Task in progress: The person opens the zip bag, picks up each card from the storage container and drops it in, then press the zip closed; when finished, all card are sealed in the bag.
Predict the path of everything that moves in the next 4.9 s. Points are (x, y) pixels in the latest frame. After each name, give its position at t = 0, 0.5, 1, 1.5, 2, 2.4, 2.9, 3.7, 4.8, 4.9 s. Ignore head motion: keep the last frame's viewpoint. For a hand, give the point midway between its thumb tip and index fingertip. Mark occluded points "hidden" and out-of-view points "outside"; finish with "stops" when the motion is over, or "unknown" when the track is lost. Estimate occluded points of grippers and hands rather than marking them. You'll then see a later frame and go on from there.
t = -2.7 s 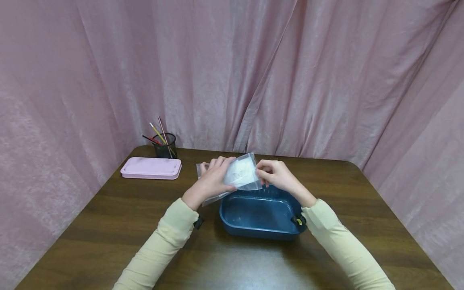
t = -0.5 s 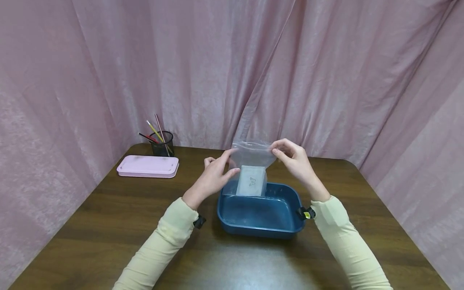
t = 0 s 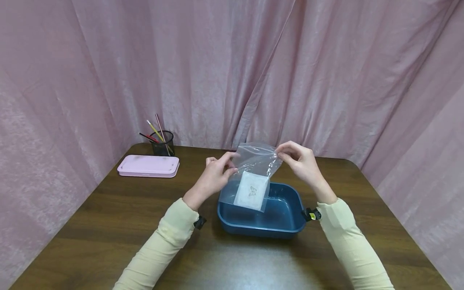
clear plastic zip bag: (250, 176) (253, 177) (250, 174) (247, 169) (245, 166) (248, 172) (248, 174) (248, 178) (242, 174) (240, 173)
white paper card with writing: (252, 191) (257, 190) (251, 188) (251, 181) (252, 179) (250, 186) (249, 187) (245, 194) (234, 190) (232, 189)
left hand: (236, 163) (242, 164) (240, 158) (232, 150) (229, 148) (243, 155) (245, 157) (252, 155) (249, 146) (248, 145)
right hand: (275, 153) (277, 155) (266, 166) (264, 174) (267, 165) (261, 143) (254, 156) stops

